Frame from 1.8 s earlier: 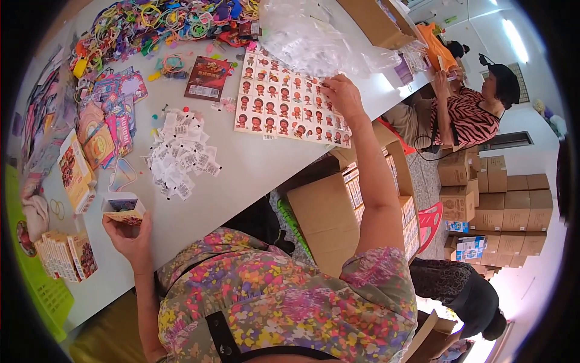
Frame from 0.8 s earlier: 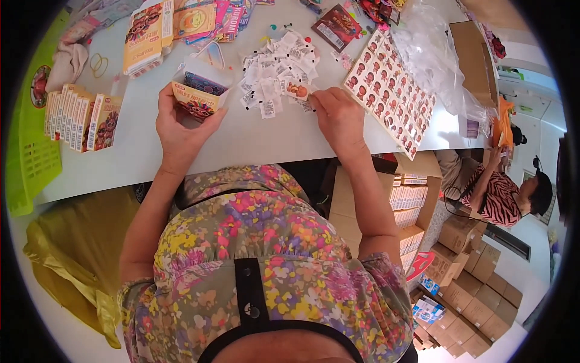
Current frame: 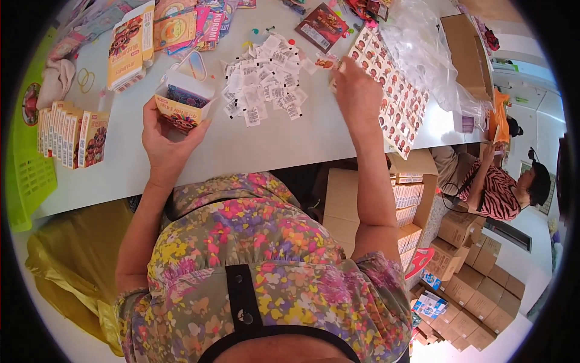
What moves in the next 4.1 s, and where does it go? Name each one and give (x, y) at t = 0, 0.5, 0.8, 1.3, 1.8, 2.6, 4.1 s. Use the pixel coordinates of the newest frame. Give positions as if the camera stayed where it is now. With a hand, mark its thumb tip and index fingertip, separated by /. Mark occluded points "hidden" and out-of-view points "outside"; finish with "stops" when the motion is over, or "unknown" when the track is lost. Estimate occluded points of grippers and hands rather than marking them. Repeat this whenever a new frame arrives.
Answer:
yellow cartoon-printed box: (182, 107) (185, 107) (191, 108) (192, 109) (190, 110) (201, 113) (220, 149)
left hand: (204, 122)/(168, 93) (207, 121)/(171, 90) (211, 123)/(175, 90) (213, 125)/(179, 91) (209, 125)/(175, 92) (222, 124)/(190, 88) (219, 161)/(201, 130)
right hand: (336, 74)/(340, 65) (296, 117)/(297, 103) (306, 111)/(306, 102) (306, 114)/(307, 105) (307, 124)/(308, 118) (202, 87)/(179, 78) (241, 135)/(240, 114)

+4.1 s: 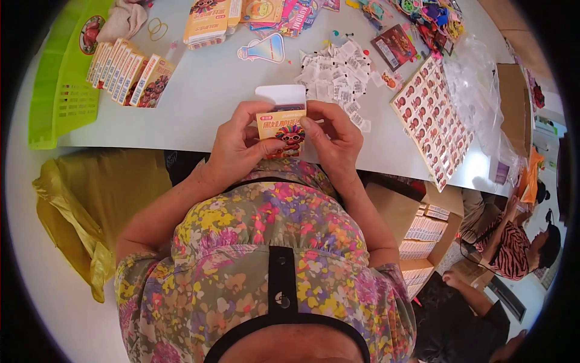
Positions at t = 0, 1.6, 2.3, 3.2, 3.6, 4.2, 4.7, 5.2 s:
yellow cartoon-printed box: (282, 130) (279, 142) (272, 142) (152, 79) (152, 84) (152, 92) stops
yellow cartoon-printed box: (212, 15) (212, 15) (212, 15) (212, 15) (212, 15) (217, 8) (271, 63) (284, 106)
left hand: (278, 141)/(269, 107) (274, 117)/(271, 111) (266, 140)/(270, 124) (153, 91)/(149, 63) (194, 79)/(174, 31) (215, 20)/outside (256, 78)/(261, 55) (302, 118)/(305, 98)
right hand: (305, 123)/(309, 103) (304, 125)/(300, 116) (298, 139)/(293, 129) (324, 114)/(323, 95) (333, 107)/(331, 93) (329, 109)/(327, 96) (305, 56)/(300, 47) (310, 104)/(306, 99)

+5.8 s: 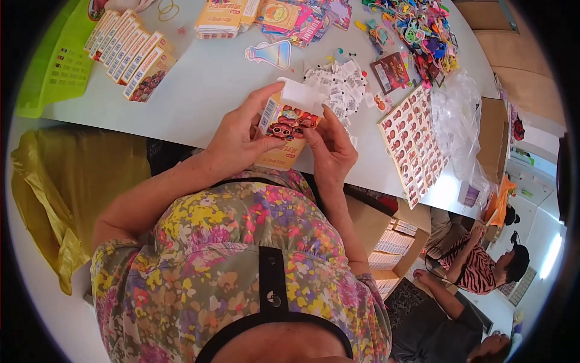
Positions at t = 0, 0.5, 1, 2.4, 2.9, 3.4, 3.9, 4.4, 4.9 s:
yellow cartoon-printed box: (286, 129) (287, 145) (295, 149) (273, 93) (272, 101) (275, 103) (282, 99) (259, 100) (240, 84)
teal packet: (378, 35) (378, 35) (378, 35) (378, 35) (378, 35) (378, 35) (375, 29) (310, 53) (313, 48)
left hand: (284, 141)/(282, 86) (283, 123)/(288, 113) (289, 123)/(290, 114) (264, 126)/(266, 67) (263, 137)/(271, 75) (268, 144)/(277, 85) (270, 137)/(278, 80) (263, 134)/(253, 73) (250, 113)/(227, 64)
right hand: (308, 129)/(319, 108) (309, 122)/(309, 115) (313, 135)/(307, 126) (343, 138)/(348, 134) (383, 66)/(383, 60) (383, 30)/(377, 25) (371, 25)/(371, 30) (300, 52)/(308, 46) (294, 55)/(303, 50)

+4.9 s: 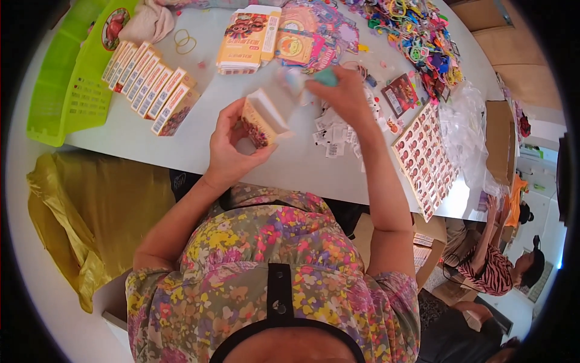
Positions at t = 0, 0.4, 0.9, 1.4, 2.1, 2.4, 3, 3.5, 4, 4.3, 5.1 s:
yellow cartoon-printed box: (263, 121) (274, 117) (293, 124) (297, 124) (295, 124) (297, 126) (297, 127) (297, 127) (297, 127) (270, 124) (292, 126)
teal packet: (324, 78) (361, 107) (341, 107) (327, 116) (317, 111) (320, 113) (316, 115) (317, 114) (319, 117) (315, 117) (306, 116)
flask-shaped holographic card: (292, 83) (325, 117) (324, 117) hidden hidden hidden hidden hidden hidden hidden hidden
left hand: (272, 145)/(246, 100) (275, 137)/(264, 97) (295, 142)/(286, 104) stops
right hand: (308, 87)/(315, 80) (340, 117)/(345, 112) (330, 125)/(327, 100) (331, 124)/(323, 97) (325, 122)/(309, 96) (331, 124)/(311, 96) (326, 123)/(319, 108) (329, 118)/(321, 105) (325, 117)/(318, 106) (306, 120)/(308, 114) (328, 95)/(321, 84)

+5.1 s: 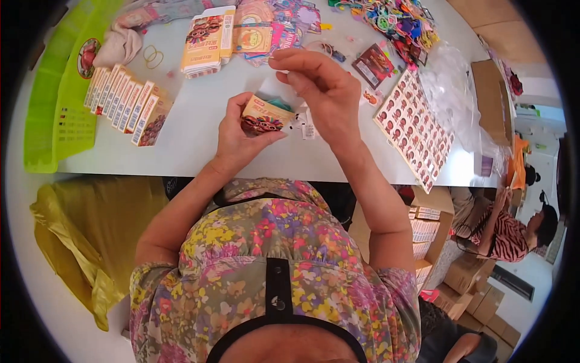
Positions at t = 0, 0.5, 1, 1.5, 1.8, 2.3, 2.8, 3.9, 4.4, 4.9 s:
yellow cartoon-printed box: (266, 115) (263, 113) (276, 120) (274, 153) (273, 151) (265, 131) (267, 133) (269, 126) (247, 136) (250, 132)
teal packet: (277, 103) hidden hidden hidden hidden hidden hidden (280, 124) (269, 129) (260, 133)
small yellow toy: (325, 26) (325, 26) (325, 26) (325, 26) (325, 26) (325, 26) (325, 26) (329, 35) (284, 82) (245, 131)
left hand: (281, 132)/(254, 96) (282, 130)/(254, 94) (272, 131)/(257, 108) (264, 160)/(247, 124) (267, 160)/(248, 118) (259, 141)/(238, 104) (261, 148)/(252, 122) (260, 140)/(256, 118) (258, 144)/(254, 126) (247, 143)/(241, 122)
right hand: (289, 76)/(279, 65) (284, 116)/(283, 94) (285, 115)/(306, 85) (286, 150)/(295, 125) (297, 139)/(305, 111) (404, 231)/(409, 242) (342, 218)/(343, 225) (333, 44)/(333, 38) (283, 145)/(278, 134) (378, 118)/(385, 112)

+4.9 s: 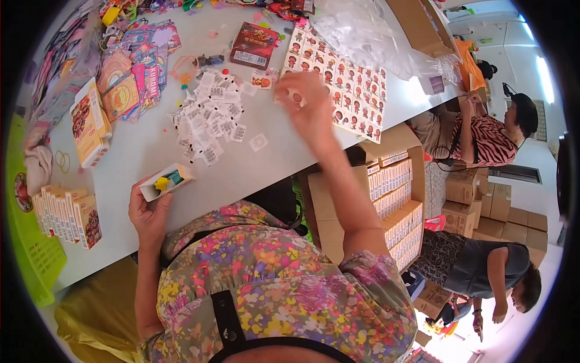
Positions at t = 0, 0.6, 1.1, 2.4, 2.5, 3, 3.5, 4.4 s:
yellow cartoon-printed box: (166, 182) (169, 179) (173, 178) (195, 203) (199, 204) (194, 204) (133, 199) (86, 211)
small yellow toy: (161, 183) (164, 181) (172, 177) hidden hidden hidden hidden hidden
left hand: (168, 194)/(154, 178) (171, 194)/(157, 175) (180, 189)/(169, 170) (177, 188)/(171, 181) (179, 187)/(175, 180) (190, 209)/(178, 199) (140, 208)/(121, 196) (102, 213)/(84, 206)
right hand: (278, 98)/(281, 89) (287, 118)/(287, 104) (188, 179)/(180, 176) (206, 176)/(199, 170) (207, 176)/(200, 172) (211, 195)/(200, 186) (190, 190)/(172, 168) (116, 106)/(126, 104)

